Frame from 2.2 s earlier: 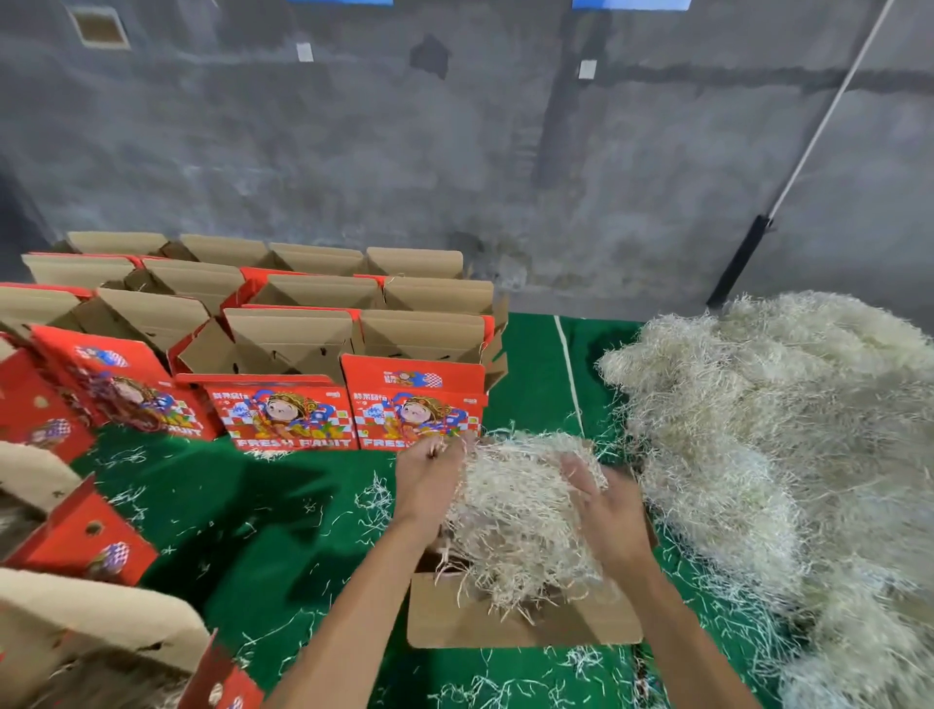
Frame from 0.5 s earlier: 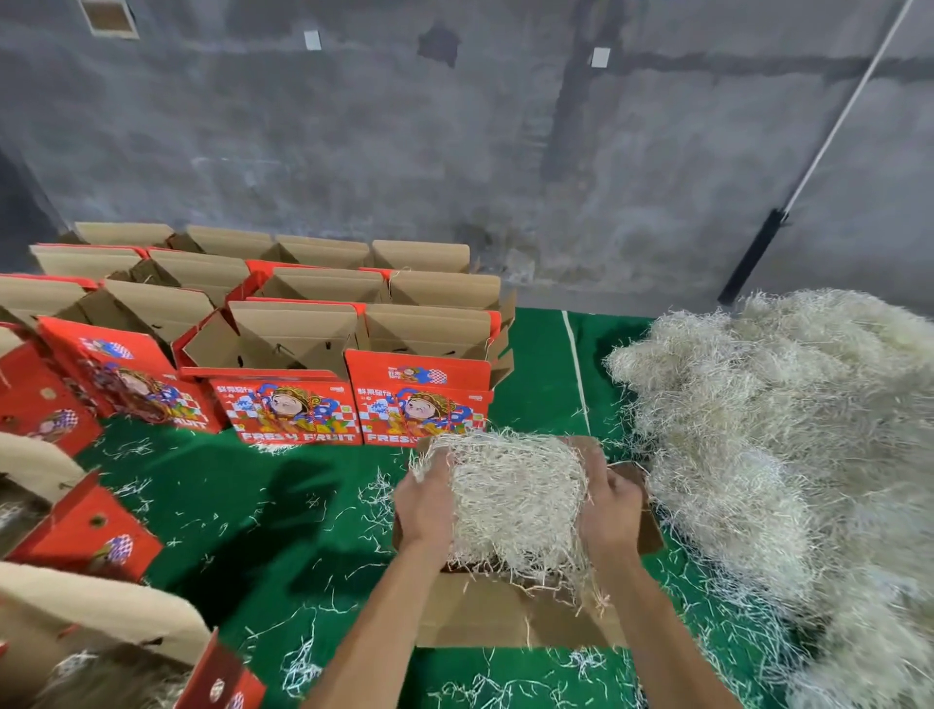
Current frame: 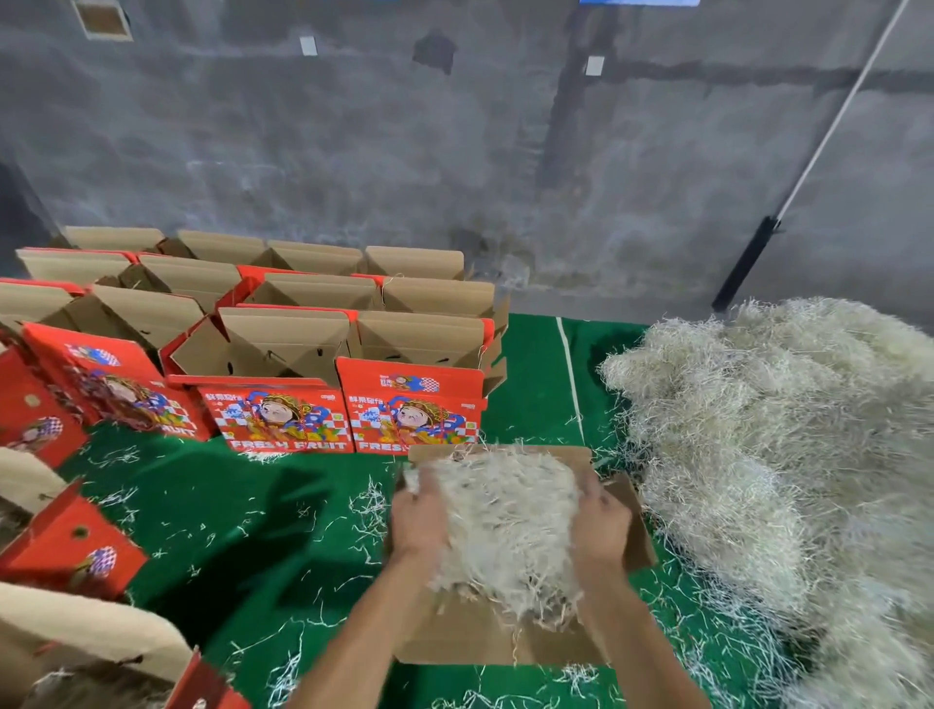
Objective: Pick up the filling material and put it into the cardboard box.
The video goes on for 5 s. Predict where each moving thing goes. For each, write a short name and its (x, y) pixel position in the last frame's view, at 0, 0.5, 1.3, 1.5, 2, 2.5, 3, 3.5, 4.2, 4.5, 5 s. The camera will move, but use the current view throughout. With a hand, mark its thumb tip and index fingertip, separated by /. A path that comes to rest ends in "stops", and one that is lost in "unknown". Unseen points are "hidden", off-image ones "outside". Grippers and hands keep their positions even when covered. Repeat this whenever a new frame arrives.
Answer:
bunch of pale shredded filling: (506, 526) (504, 534) (500, 543) (496, 552) (504, 566) (498, 571) (496, 569) (488, 563) (493, 564) (495, 567) (499, 553)
left hand: (425, 474)/(430, 489) (454, 495)/(421, 481) (447, 561)/(452, 551) (441, 562)/(444, 561) (453, 551)/(461, 552) (444, 589)/(454, 551) (440, 575)/(437, 575) (450, 566)/(449, 565) (453, 563)/(451, 558) (445, 566)/(443, 567) (456, 560)/(447, 559)
right hand: (584, 474)/(572, 509) (543, 488)/(573, 491) (549, 563)/(522, 528) (547, 553)/(521, 527) (549, 543)/(538, 542) (548, 601)/(536, 547) (543, 602)/(548, 598) (507, 584)/(504, 592) (528, 554)/(510, 537) (530, 572)/(530, 565) (543, 561)/(543, 564)

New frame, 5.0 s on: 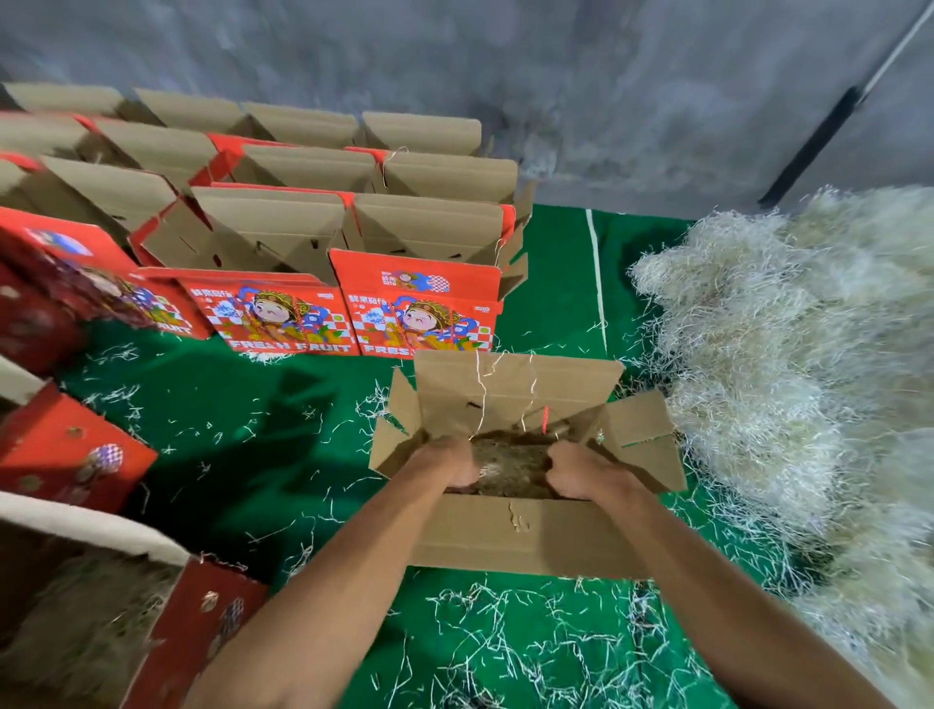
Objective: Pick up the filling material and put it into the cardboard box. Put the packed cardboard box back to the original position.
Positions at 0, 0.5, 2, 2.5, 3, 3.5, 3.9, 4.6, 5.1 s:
red cardboard fruit box: (522, 468) (519, 467) (362, 454) (242, 445) (176, 437) (141, 423) (89, 408) (60, 400) (46, 398)
bunch of pale shredded filling: (511, 465) outside stops
left hand: (465, 469)/(456, 468) (551, 466)/(539, 416) (375, 477)/(377, 489) (229, 473)/(230, 479) (83, 493)/(115, 480) (30, 483)/(78, 477) (0, 464)/(44, 471) outside outside
right hand: (556, 473)/(556, 476) (609, 433)/(627, 406) (468, 428)/(475, 443) (321, 431)/(326, 462) (224, 448)/(233, 475) (170, 463)/(180, 477) (118, 446)/(118, 466) (93, 455)/(75, 478) outside/(16, 452)

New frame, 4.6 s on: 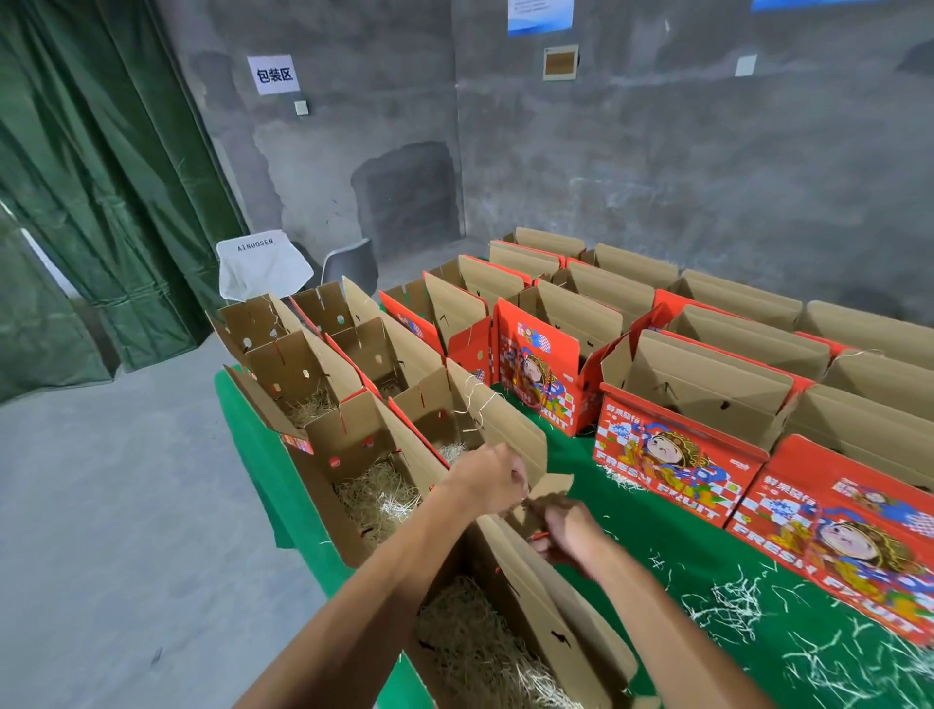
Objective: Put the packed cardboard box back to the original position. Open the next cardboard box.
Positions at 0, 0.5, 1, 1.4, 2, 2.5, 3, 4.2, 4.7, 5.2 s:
red cardboard fruit box: (474, 439) (474, 434) (487, 488) stops
red cardboard fruit box: (441, 322) (441, 322) (441, 322) (432, 329) (447, 348) (492, 366) (558, 418) outside outside outside
left hand: (510, 479)/(522, 496) (537, 526)/(554, 534) (518, 384)/(515, 356) (488, 324)/(482, 312) (477, 347)/(477, 346) (541, 382)/(540, 378) (634, 454)/(637, 440) outside outside outside
right hand: (543, 518)/(529, 530) (533, 502)/(525, 496) (570, 430)/(563, 420) (584, 372)/(579, 369) (572, 385)/(568, 392) (529, 424)/(534, 436) (652, 437)/(626, 461) outside outside outside

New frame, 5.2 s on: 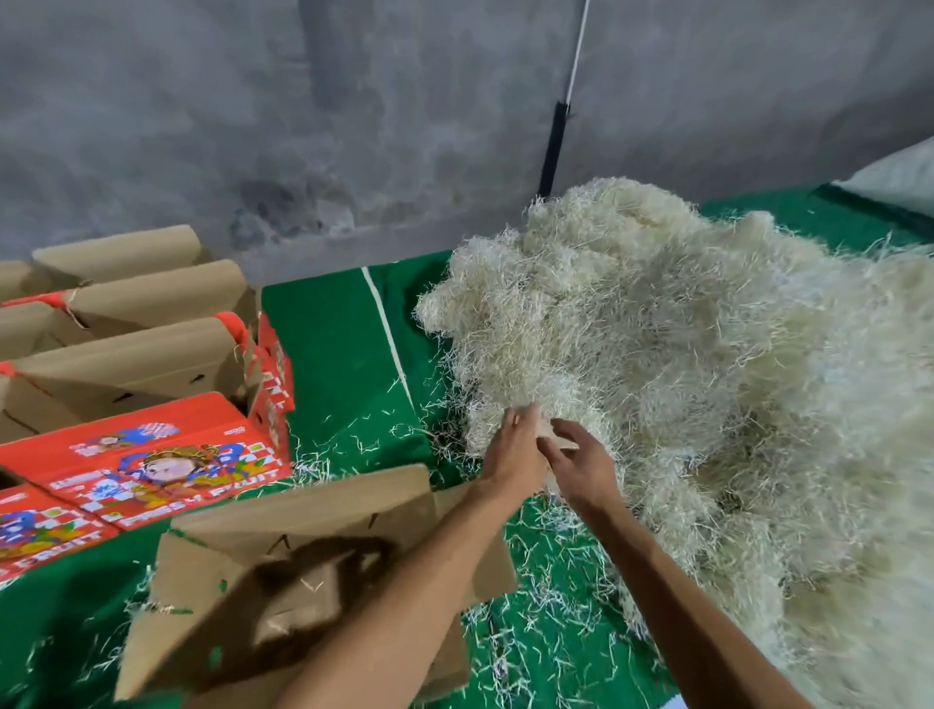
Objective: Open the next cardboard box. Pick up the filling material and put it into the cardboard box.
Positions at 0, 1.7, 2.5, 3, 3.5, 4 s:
bunch of pale shredded filling: (533, 409) (307, 460) (278, 545) (296, 566) (325, 556) (292, 506)
left hand: (535, 451)/(539, 401) (253, 466)/(304, 459) (220, 536)/(250, 530) (141, 556)/(168, 561) (146, 547)/(180, 562) (286, 530)/(291, 525)
right hand: (542, 438)/(553, 419) (305, 418)/(312, 428) (287, 497)/(303, 529) (398, 490)/(405, 520) (441, 472)/(444, 495) (350, 520)/(339, 575)

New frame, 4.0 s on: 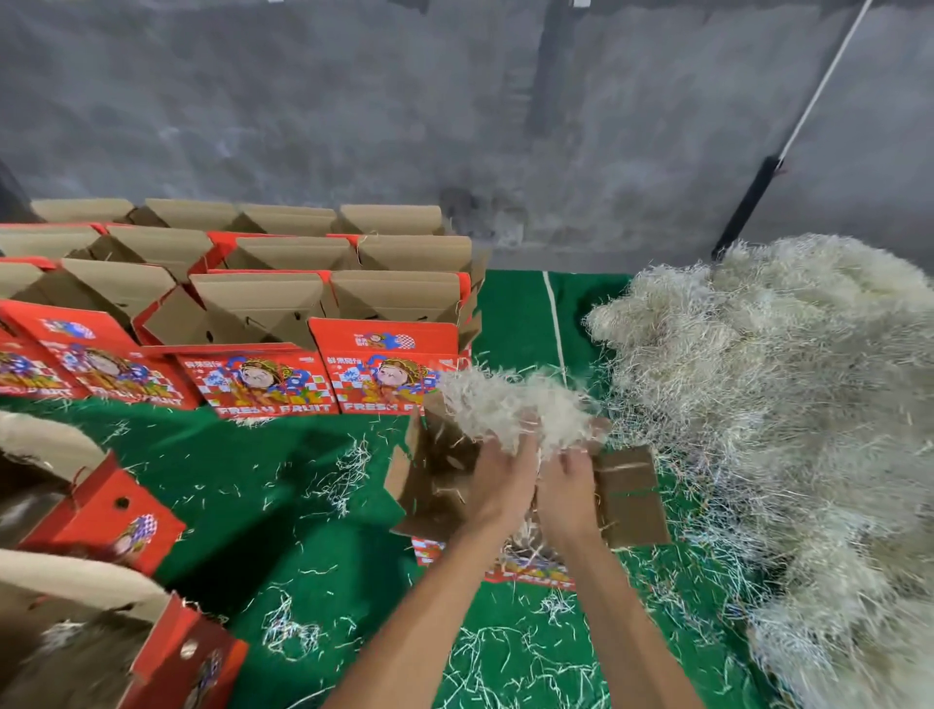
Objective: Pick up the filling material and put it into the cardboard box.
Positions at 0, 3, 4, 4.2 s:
bunch of pale shredded filling: (518, 409) (493, 442) (515, 504) (494, 481)
left hand: (520, 419)/(501, 429) (487, 428)/(452, 415) (489, 457)/(495, 453) (449, 440)/(466, 452)
right hand: (557, 434)/(542, 469) (536, 416)/(542, 417) (542, 448)/(521, 452) (525, 430)/(534, 449)

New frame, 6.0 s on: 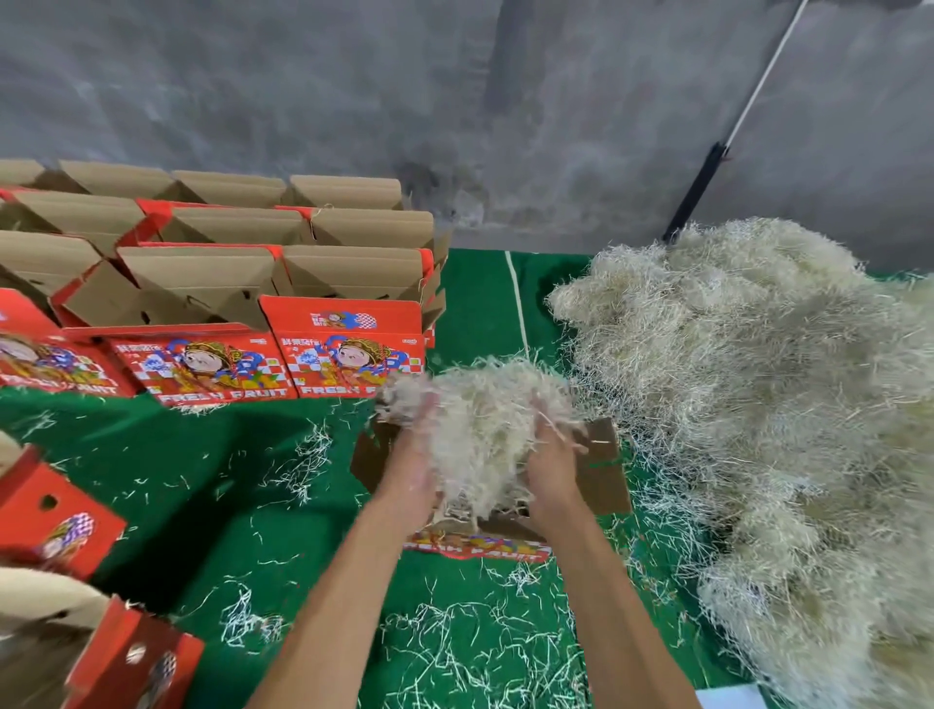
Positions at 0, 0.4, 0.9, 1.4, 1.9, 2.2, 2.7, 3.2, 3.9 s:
bunch of pale shredded filling: (479, 431) (478, 441) (487, 442) (498, 462) (482, 456) (513, 443) (480, 453) (466, 443) (477, 479)
left hand: (424, 406)/(420, 425) (399, 425)/(382, 416) (395, 398)/(407, 423) (399, 426)/(397, 428) (463, 401)/(461, 410) (374, 388)/(374, 406) (454, 381)/(416, 378) (375, 364)/(354, 375) (457, 479)/(467, 473)
right hand: (530, 414)/(530, 412) (563, 409)/(561, 437) (563, 425)/(563, 445) (585, 443)/(605, 430) (491, 429)/(515, 465) (584, 429)/(589, 437) (528, 408)/(540, 426) (583, 386)/(569, 431) (515, 498)/(501, 494)

